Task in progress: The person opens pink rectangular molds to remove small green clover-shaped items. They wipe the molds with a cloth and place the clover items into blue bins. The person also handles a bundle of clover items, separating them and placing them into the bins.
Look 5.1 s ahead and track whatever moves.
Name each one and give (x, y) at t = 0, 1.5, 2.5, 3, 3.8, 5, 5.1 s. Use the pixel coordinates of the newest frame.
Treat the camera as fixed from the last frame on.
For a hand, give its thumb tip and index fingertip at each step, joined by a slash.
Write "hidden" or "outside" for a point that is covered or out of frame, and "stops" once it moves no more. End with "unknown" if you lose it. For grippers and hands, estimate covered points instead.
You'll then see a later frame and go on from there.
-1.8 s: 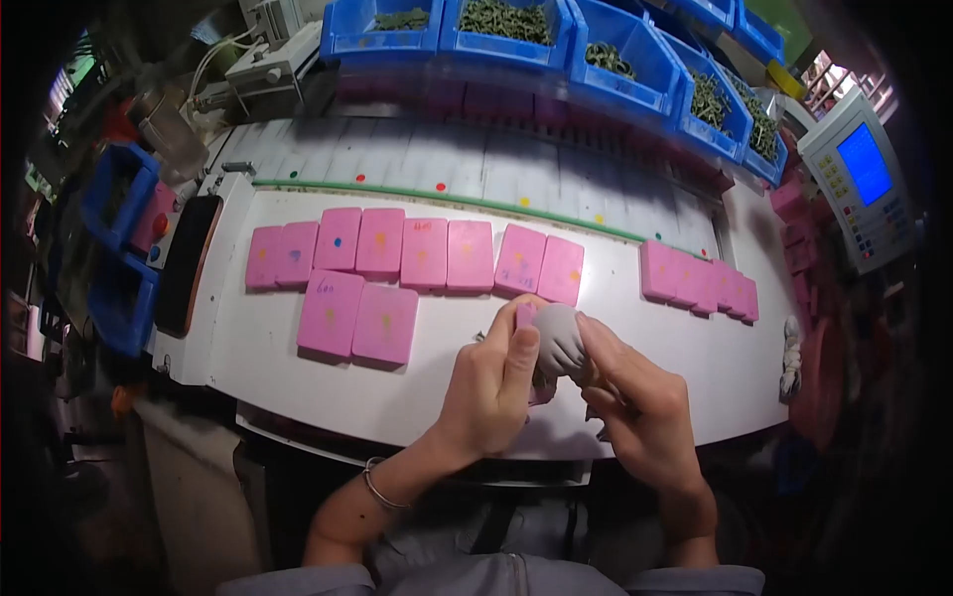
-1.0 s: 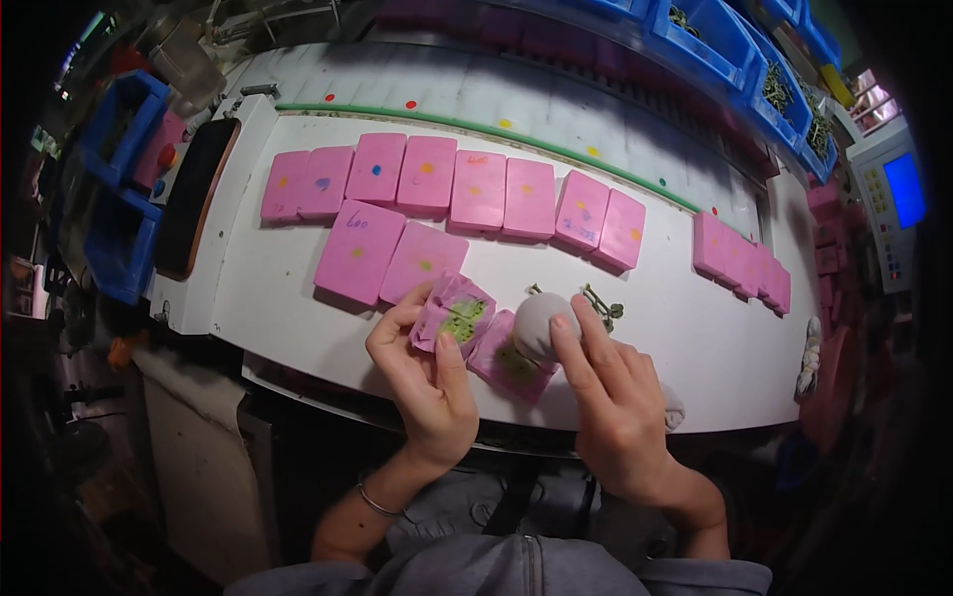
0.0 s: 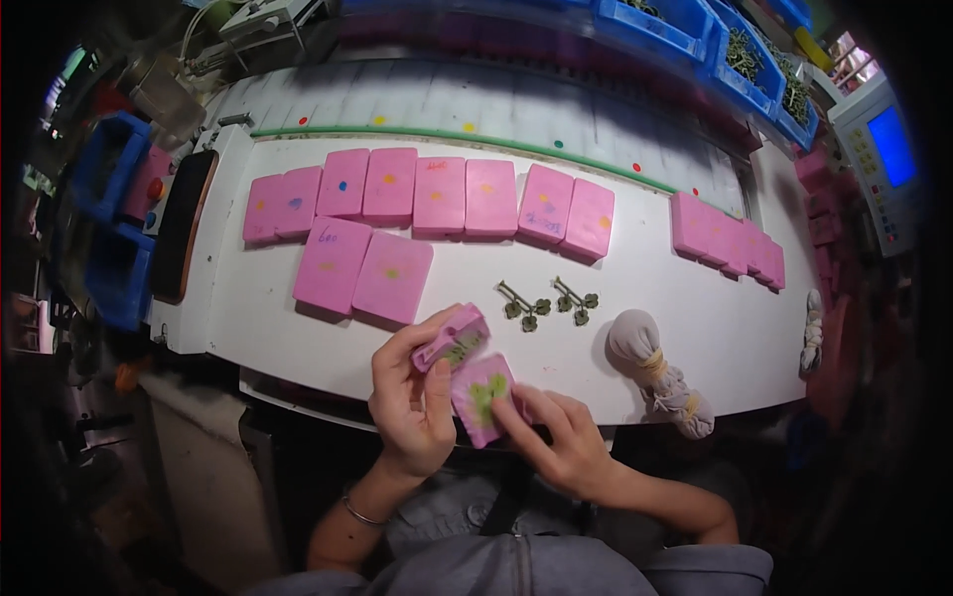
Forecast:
pink rubber mold: (468, 370) (453, 337) (259, 68) (269, 69) hidden hidden hidden
pink rubber mold: (392, 277) (392, 277) (392, 277) (452, 318) (459, 355) (476, 347) (480, 345)
left hand: (442, 361)/(427, 323) (467, 383)/(484, 328) (284, 79)/(254, 78) (466, 371)/(459, 284) (454, 370)/(444, 311) (442, 387)/(417, 381) (449, 388)/(424, 383)
right hand: (521, 439)/(504, 402) (503, 382)/(518, 339) (461, 333)/(452, 315) (507, 318)/(509, 318) (475, 394)/(470, 389) (482, 380)/(489, 368) (478, 384)/(491, 373)

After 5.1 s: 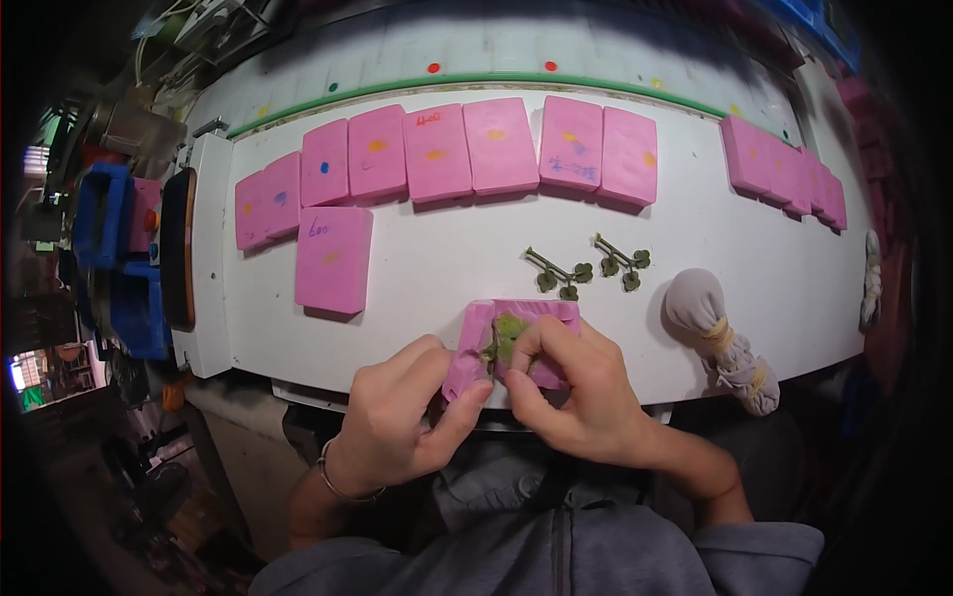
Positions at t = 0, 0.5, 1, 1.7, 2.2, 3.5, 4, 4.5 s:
gray tied cloth pouch: (719, 338) (719, 338) (719, 338) (719, 338) (719, 338) (719, 338) (719, 338) (684, 314)
pink rubber mold: (506, 344) (513, 341) (502, 338) (464, 432) (444, 428) (468, 387) (489, 365) (503, 350)
green clover sprig: (490, 352) (485, 345) (480, 338) (506, 386) (487, 365) (517, 341) (589, 325) (602, 283)
left hand: (480, 386)/(449, 385) (484, 391)/(459, 380) (489, 370)/(443, 339) (377, 363)/(523, 249) (381, 295)/(498, 294) (439, 276)/(520, 284) (458, 253)/(526, 274) (456, 252)/(528, 259)
right hand: (514, 377)/(528, 363) (502, 374)/(535, 375) (520, 367)/(531, 380) (564, 303)/(523, 331) (598, 369)/(572, 334) (564, 393)/(536, 375) (597, 327)/(604, 332) (719, 354)/(701, 283)

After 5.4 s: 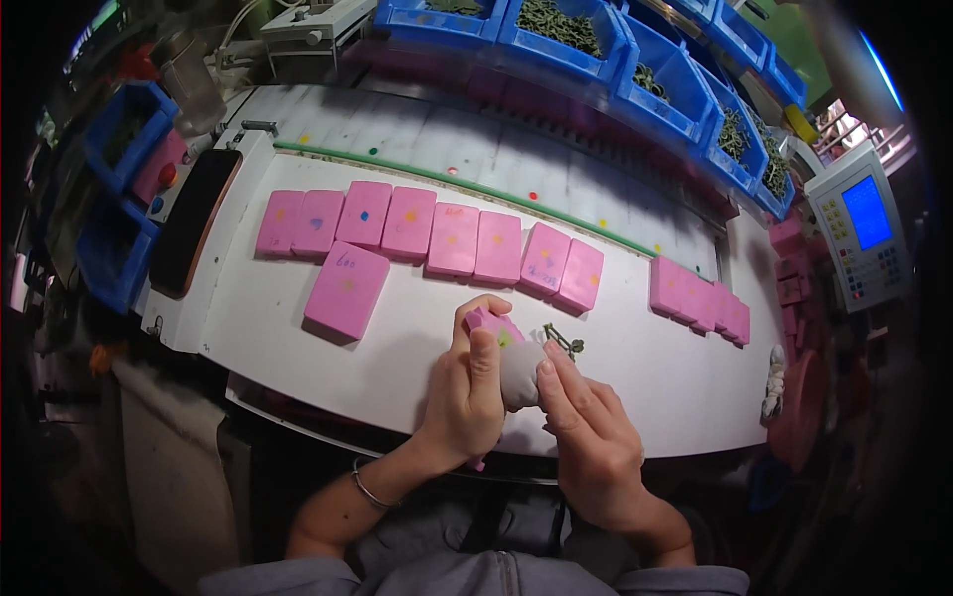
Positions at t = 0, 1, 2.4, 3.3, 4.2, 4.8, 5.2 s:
gray tied cloth pouch: (526, 378) (518, 388) (636, 392) stops
pink rubber mold: (494, 346) (509, 347) (334, 93) (318, 82) hidden hidden hidden
pink rubber mold marked 600: (345, 291) (345, 291) (345, 291) (417, 322) (477, 392) (460, 386) (428, 377)
green clover sprig: hidden hidden hidden hidden (478, 400) (435, 373) (405, 333)
left hand: (476, 328)/(502, 307) (474, 295)/(525, 310) (327, 102)/(336, 105) (428, 361)/(408, 269) (483, 404)/(463, 338) (446, 382)/(426, 333) (330, 312)/(450, 314)
right hand: (564, 421)/(543, 366) (569, 439)/(536, 374) (501, 335)/(504, 300) (473, 382)/(484, 370) (486, 410)/(475, 405) (509, 414)/(472, 416) (475, 476)/(480, 507)

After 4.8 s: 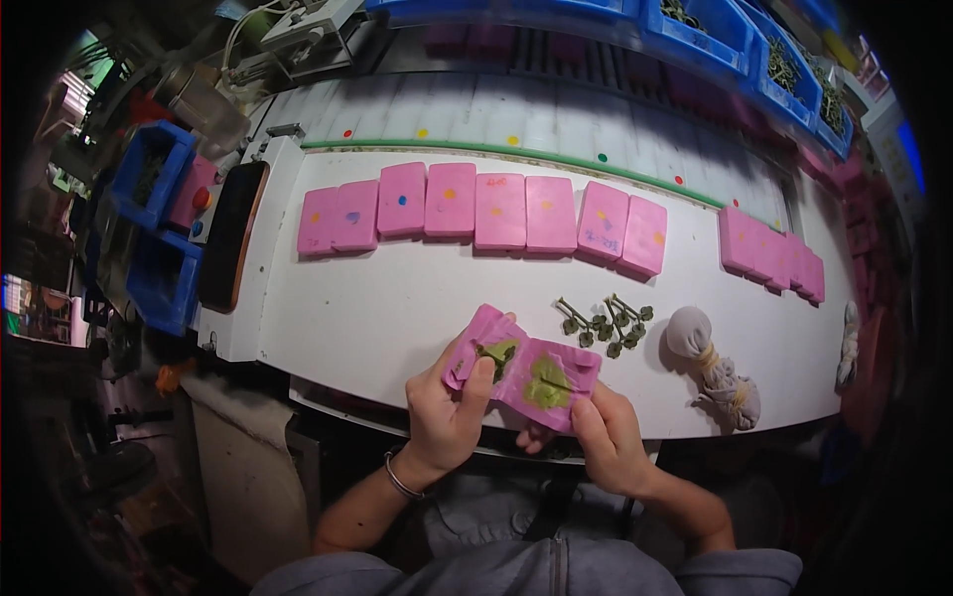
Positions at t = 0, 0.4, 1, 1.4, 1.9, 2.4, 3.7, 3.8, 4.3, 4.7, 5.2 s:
gray tied cloth pouch: (710, 367) (710, 367) (710, 367) (710, 367) (710, 367) (710, 367) (710, 367) (710, 367) (710, 367) (710, 367) (630, 354)
pink rubber mold marked 600: (518, 372) (483, 366) (548, 386) (570, 389) (579, 383) (576, 380) (590, 444) (588, 468) (614, 461) (573, 417) (605, 388)
green clover sprig: (496, 358) (458, 320) (532, 339) (557, 352) (583, 384) (575, 367) (577, 315) stops
left hand: (503, 370)/(482, 316) (373, 308)/(504, 294) (466, 319)/(553, 315) (497, 330)/(576, 338) (527, 337)/(593, 350) (543, 322)/(598, 352) (576, 414)/(576, 325) (575, 449)/(569, 344) (595, 461)/(605, 383) (524, 341)/(597, 388) (571, 314)/(604, 336)
right hand: (573, 400)/(534, 402) (538, 465)/(543, 496) (571, 363)/(578, 346) (616, 384)/(608, 370) (656, 328)/(634, 302) (605, 351)/(615, 333) (574, 343)/(586, 382) (569, 368)/(573, 405) (628, 310)/(604, 402) (688, 361)/(715, 295) (649, 405)/(640, 351)

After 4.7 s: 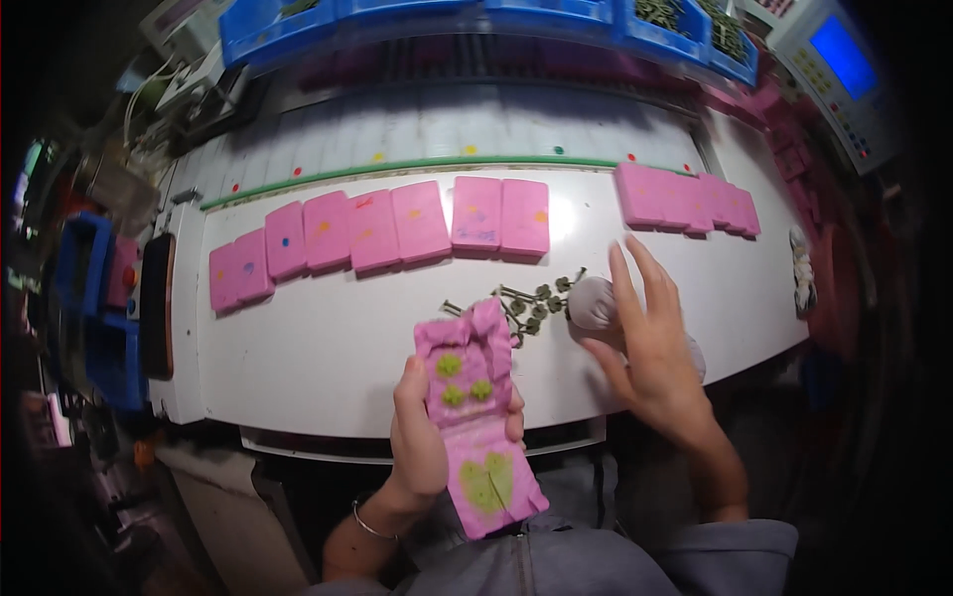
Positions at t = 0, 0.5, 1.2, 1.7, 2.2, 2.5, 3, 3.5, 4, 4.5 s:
gray tied cloth pouch: (605, 314) (526, 343) (532, 298) (509, 375) (533, 371) (595, 280) (536, 330) (636, 309) (658, 324) (658, 324)
pink rubber mold marked 600: (476, 419) (500, 384) (493, 363) (464, 327) (473, 325) (506, 359) (499, 352) (501, 359) (483, 366) (522, 390)
left hand: (415, 353)/(504, 383) (451, 317)/(497, 330) (446, 309)/(488, 308) (409, 303)/(424, 239) (420, 298)/(421, 229) (457, 317)/(427, 240) (456, 281)/(500, 279) (460, 284)/(523, 317) (433, 291)/(500, 306) (484, 306)/(543, 328)
right hand: (605, 333)/(614, 259) (564, 389)/(530, 339) (564, 358)/(542, 293) (584, 420)/(507, 368) (606, 414)/(538, 359) (644, 327)/(610, 257) (572, 372)/(533, 330) (648, 343)/(635, 283) (572, 407)/(553, 374) (571, 370)/(540, 360)

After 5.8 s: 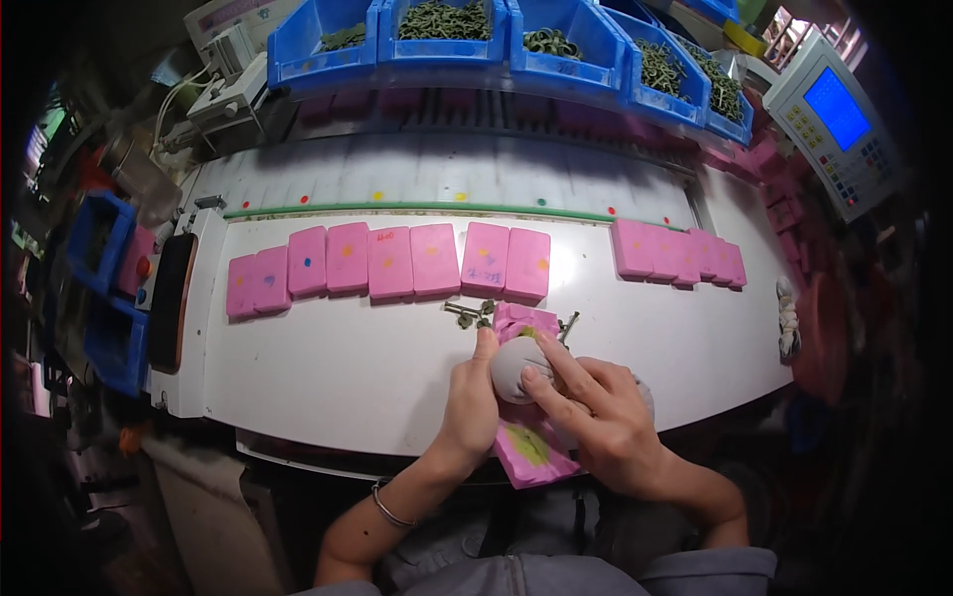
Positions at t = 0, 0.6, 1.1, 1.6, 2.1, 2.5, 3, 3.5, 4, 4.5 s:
gray tied cloth pouch: (529, 372) (613, 356) (642, 373) stops
pink rubber mold marked 600: (527, 408) (527, 414) (529, 438) (525, 445) (535, 437) (538, 442) (521, 433) (514, 437) (513, 426) (528, 385)
left hand: (475, 322)/(540, 353) (492, 343)/(542, 363) (534, 388)/(524, 343) (542, 420)/(529, 350) (523, 419)/(530, 389) (537, 443)/(548, 383) (515, 426)/(504, 369) (510, 437)/(508, 372) (507, 424)/(503, 371) (519, 427)/(499, 356)
right hand: (568, 411)/(529, 373) (610, 375)/(604, 330) (540, 383)/(533, 381) (538, 387)/(536, 368) (523, 402)/(524, 383) (539, 393)/(542, 352) (531, 431)/(532, 380) (528, 435)/(528, 407) (571, 439)/(557, 371) (535, 412)/(560, 367)

